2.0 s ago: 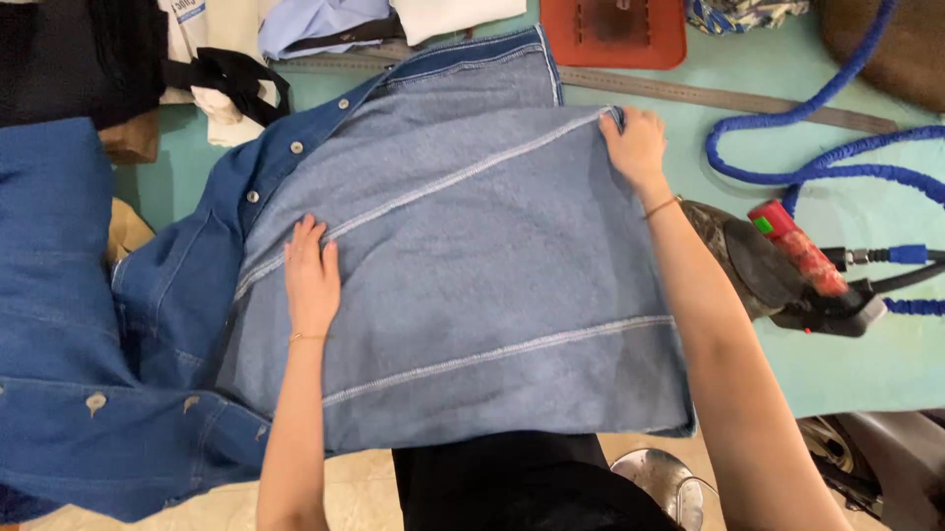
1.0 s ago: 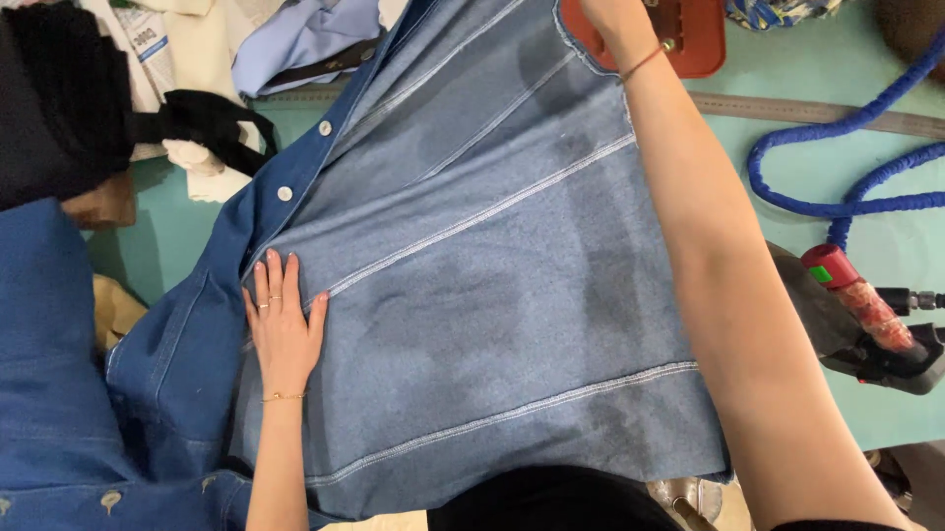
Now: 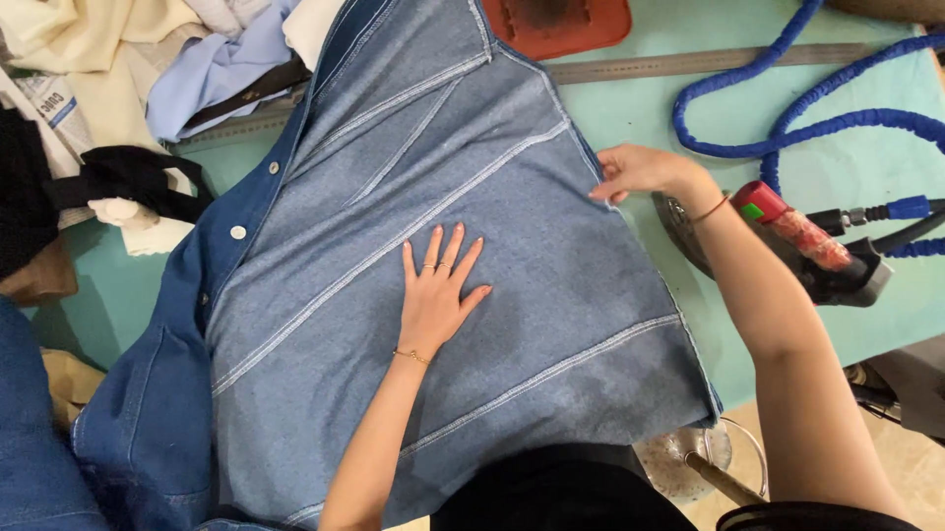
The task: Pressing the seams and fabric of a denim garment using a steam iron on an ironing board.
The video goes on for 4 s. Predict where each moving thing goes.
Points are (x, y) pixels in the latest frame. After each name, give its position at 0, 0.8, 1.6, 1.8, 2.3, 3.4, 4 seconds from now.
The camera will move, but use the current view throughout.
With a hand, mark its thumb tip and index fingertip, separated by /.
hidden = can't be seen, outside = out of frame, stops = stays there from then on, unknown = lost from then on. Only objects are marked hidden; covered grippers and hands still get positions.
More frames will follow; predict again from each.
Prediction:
blue denim jacket: (384, 295) (380, 276) (403, 288) (401, 287) (407, 278) (408, 263) (398, 262)
steam iron with red handle and blue hose: (783, 246) (783, 246) (783, 246) (783, 246) (783, 246) (783, 246) (756, 235)
left hand: (491, 290)/(480, 241) (526, 303)/(508, 256) (617, 260)/(607, 212) (616, 252)/(613, 212) (623, 254)/(634, 226) (607, 274)/(636, 254) (605, 269)/(631, 247)
right hand: (592, 189)/(588, 179) (644, 262)/(636, 266) (639, 234)/(648, 222) (635, 251)/(636, 235) (640, 293)/(637, 265) (677, 302)/(665, 278) (734, 204)/(756, 167)

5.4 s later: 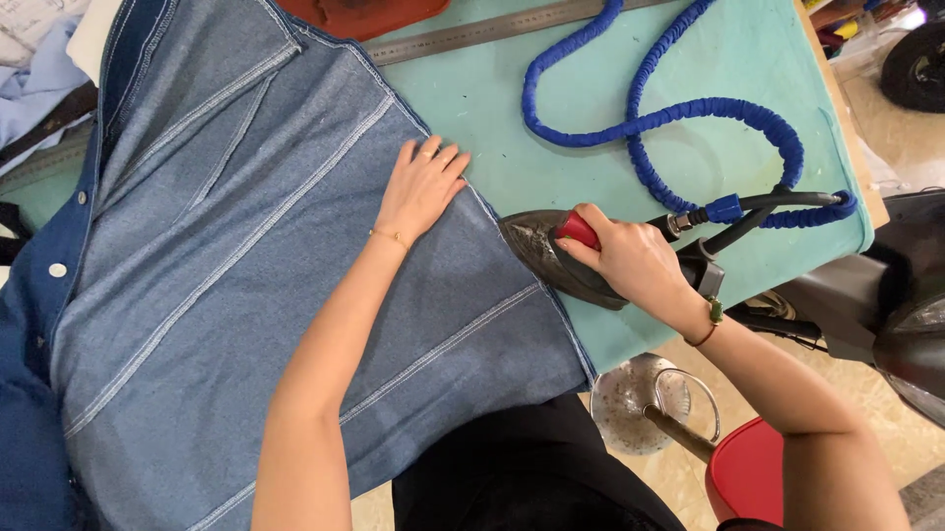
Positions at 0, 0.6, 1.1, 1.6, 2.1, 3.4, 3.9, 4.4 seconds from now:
steam iron with red handle and blue hose: (598, 257) (621, 231) (655, 206) (655, 206) (655, 206) (611, 252) (603, 258) (601, 263)
left hand: (464, 188)/(466, 157) (474, 198)/(458, 191) (478, 200)/(468, 189) (428, 128)/(427, 117) (499, 265)/(502, 221) (495, 261)/(500, 223) (494, 261)/(499, 225) (489, 249)/(498, 225)
right hand: (563, 244)/(581, 216) (593, 211)/(615, 180) (508, 218)/(503, 187) (508, 220)/(495, 199) (502, 211)/(486, 191) (585, 242)/(585, 203) (580, 243)/(587, 210) (575, 255)/(588, 220)

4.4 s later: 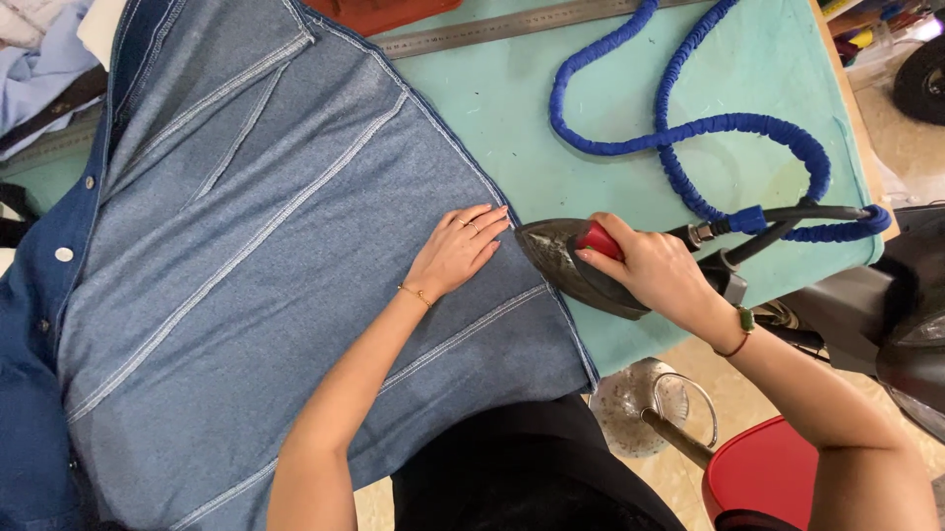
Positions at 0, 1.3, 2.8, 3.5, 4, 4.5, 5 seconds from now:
blue denim jacket: (266, 286) (266, 286) (266, 286) (266, 286) (254, 297) (246, 298) (252, 303)
steam iron with red handle and blue hose: (610, 264) (570, 237) (481, 172) (441, 134) (439, 132) (429, 127) (430, 121)
left hand: (496, 246)/(506, 223) (467, 205)/(461, 167) (355, 144)/(343, 100) (336, 153)/(309, 116) (233, 128)/(206, 110) (234, 54)/(209, 48) (295, 133)/(239, 87)
right hand: (584, 255)/(597, 221) (539, 214)/(572, 195) (455, 137)/(488, 124) (407, 95)/(440, 77) (405, 89)/(438, 75) (398, 90)/(438, 76) (391, 76)/(429, 63)

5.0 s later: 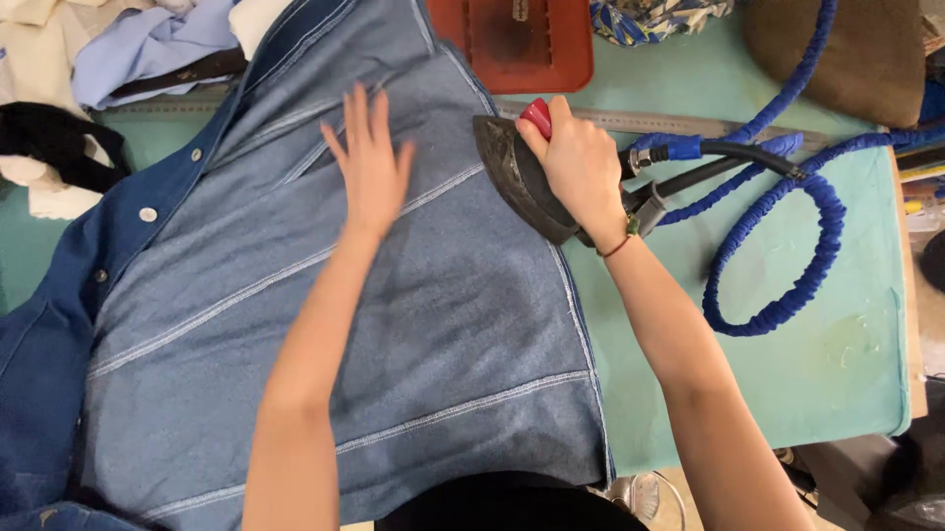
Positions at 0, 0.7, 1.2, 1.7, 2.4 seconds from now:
blue denim jacket: (313, 283) (277, 317) (268, 328) (301, 343) (294, 330)
steam iron with red handle and blue hose: (546, 176) (449, 208) (391, 217) (343, 265) (353, 284)
left hand: (410, 145)/(379, 95) (200, 376)/(128, 371) (205, 474)/(170, 467) (476, 458)/(452, 420) (509, 451)/(498, 433)
right hand: (519, 124)/(556, 122) (394, 216)/(416, 176) (329, 229)/(355, 189) (272, 294)/(299, 239) (286, 319)/(307, 267)

